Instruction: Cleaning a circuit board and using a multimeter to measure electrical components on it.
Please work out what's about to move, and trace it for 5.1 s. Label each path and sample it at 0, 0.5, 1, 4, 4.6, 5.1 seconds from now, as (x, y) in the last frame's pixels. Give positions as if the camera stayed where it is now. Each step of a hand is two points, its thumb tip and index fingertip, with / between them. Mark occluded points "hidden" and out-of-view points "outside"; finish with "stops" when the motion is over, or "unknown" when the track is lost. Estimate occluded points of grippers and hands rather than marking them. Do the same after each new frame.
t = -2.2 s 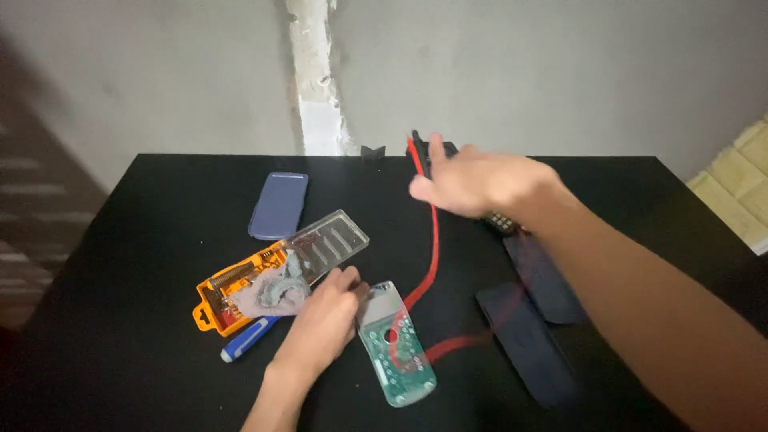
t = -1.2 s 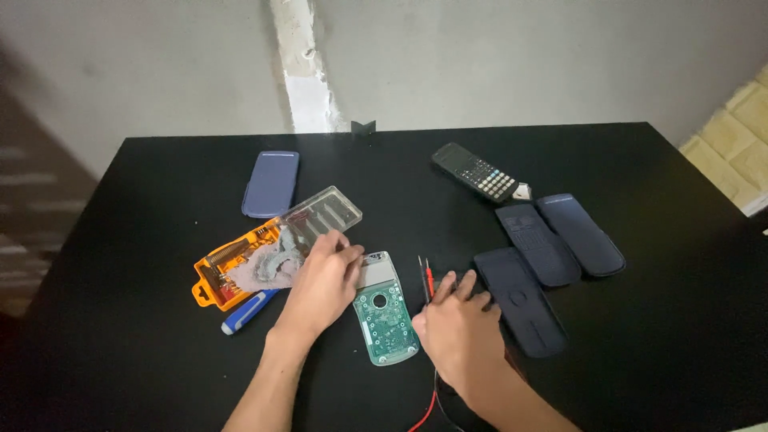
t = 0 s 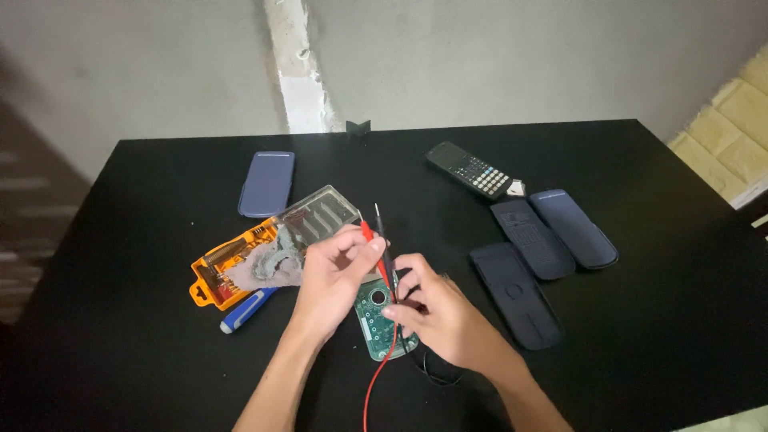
red test probe: (376, 250) (373, 242) (350, 246) hidden (490, 391) (327, 249)
black test probe: (386, 252) (390, 252) (384, 242) outside (622, 243) (461, 229)
left hand: (381, 241)/(384, 264) (386, 244)/(393, 257) (383, 245)/(388, 250) outside (497, 413)/(497, 393) (346, 253)/(340, 255)
right hand: (386, 312)/(388, 278) (397, 288)/(396, 272) (396, 277)/(390, 268) outside (661, 269)/(637, 247) (471, 236)/(459, 225)

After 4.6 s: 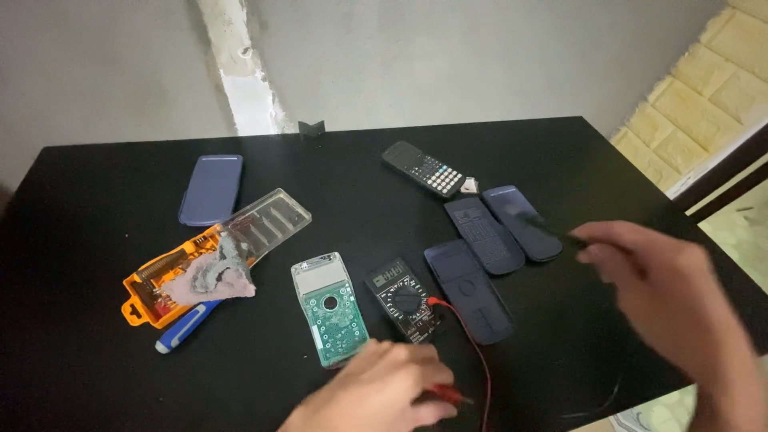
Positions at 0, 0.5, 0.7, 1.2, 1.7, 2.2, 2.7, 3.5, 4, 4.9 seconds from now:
red test probe: (442, 391) (274, 256) (272, 255) (278, 263) stops
black test probe: (564, 236) (414, 229) (383, 233) (377, 238) (373, 241) stops
left hand: (447, 414)/(449, 393) (294, 259)/(290, 261) (286, 258)/(286, 263) (282, 264)/(287, 261) (281, 268)/(289, 266) stops
right hand: (598, 260)/(578, 239) (424, 236)/(412, 225) (404, 239)/(391, 230) (394, 236)/(380, 233) (388, 236)/(372, 231) (381, 237)/(366, 234) stops

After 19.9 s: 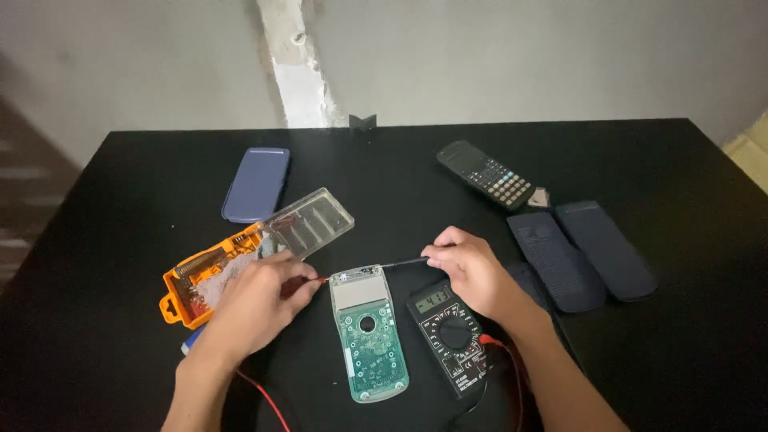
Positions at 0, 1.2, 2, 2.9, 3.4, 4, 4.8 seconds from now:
red test probe: (311, 283) (254, 239) (379, 260) (398, 246) (422, 225) (607, 173) (661, 169)
black test probe: (418, 259) (476, 203) (368, 287) (404, 256) (343, 241) (301, 243) (263, 241)
left hand: (315, 285)/(318, 285) (255, 230)/(266, 226) (367, 278)/(370, 253) (400, 297)/(401, 280) (361, 273)/(370, 286) (279, 287)/(297, 255) (256, 254)/(257, 268)
right hand: (437, 260)/(424, 258) (482, 215)/(468, 208) (377, 300)/(352, 301) (414, 268)/(380, 269) (429, 262)/(404, 244) (582, 209)/(606, 200) (639, 218)/(630, 197)

